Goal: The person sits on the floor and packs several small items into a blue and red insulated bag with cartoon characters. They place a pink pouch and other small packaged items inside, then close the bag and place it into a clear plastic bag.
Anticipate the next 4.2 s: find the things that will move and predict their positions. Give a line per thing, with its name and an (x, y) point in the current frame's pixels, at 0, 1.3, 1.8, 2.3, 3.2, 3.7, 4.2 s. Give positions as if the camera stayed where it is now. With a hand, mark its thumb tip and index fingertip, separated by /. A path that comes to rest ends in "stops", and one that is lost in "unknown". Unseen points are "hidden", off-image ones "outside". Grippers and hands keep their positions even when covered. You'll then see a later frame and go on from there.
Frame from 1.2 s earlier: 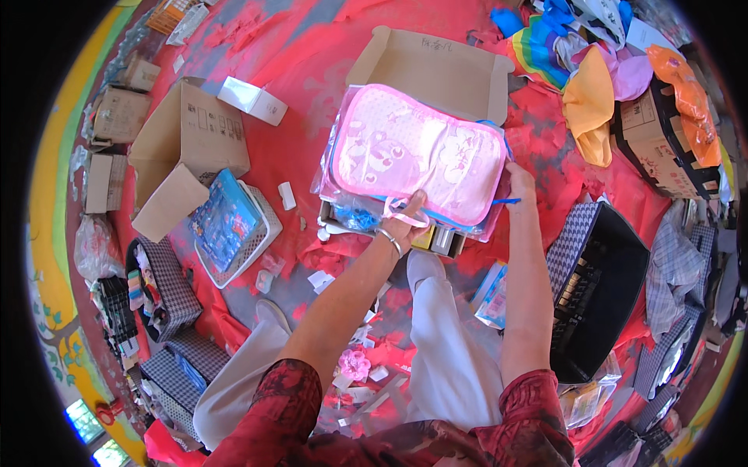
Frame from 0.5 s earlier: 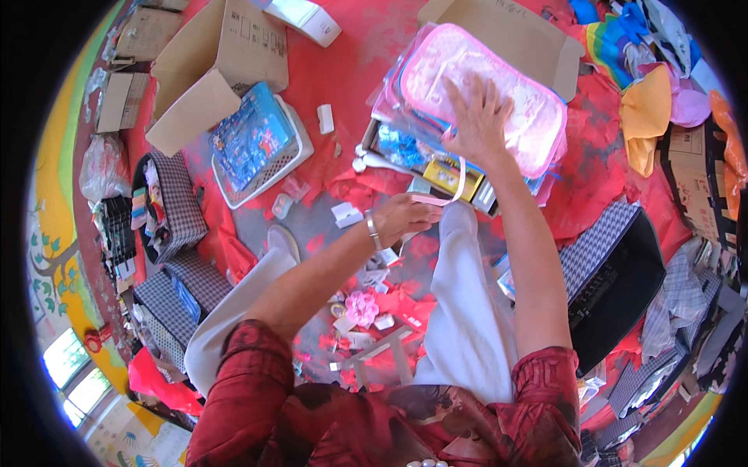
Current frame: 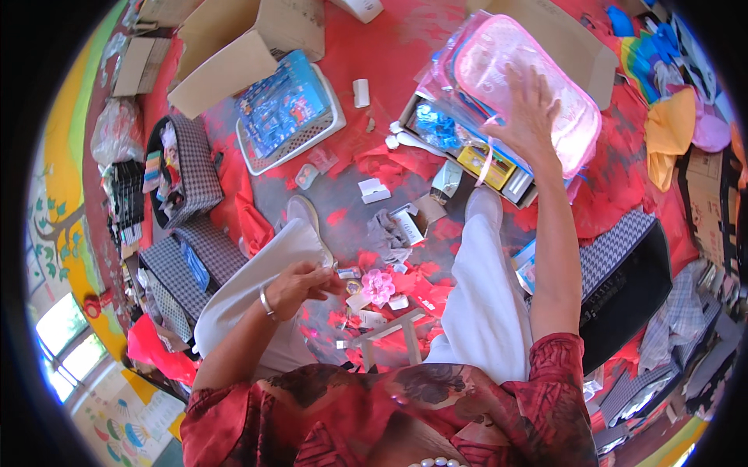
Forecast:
small pale green box: (446, 179) (447, 178) (457, 194) (547, 216) (538, 210) stops
left hand: (329, 271)/(336, 280) (348, 311)/(350, 298) (342, 310)/(345, 296) (342, 304)/(344, 289) (327, 294)/(324, 288) (338, 275)/(339, 263) (327, 298)/(336, 273)
right hand: (490, 126)/(508, 65) (436, 194)/(437, 187) (456, 211)/(473, 191) (535, 223)/(547, 224) (511, 233)/(525, 228) (460, 346)/(463, 349) (456, 343)/(457, 348)

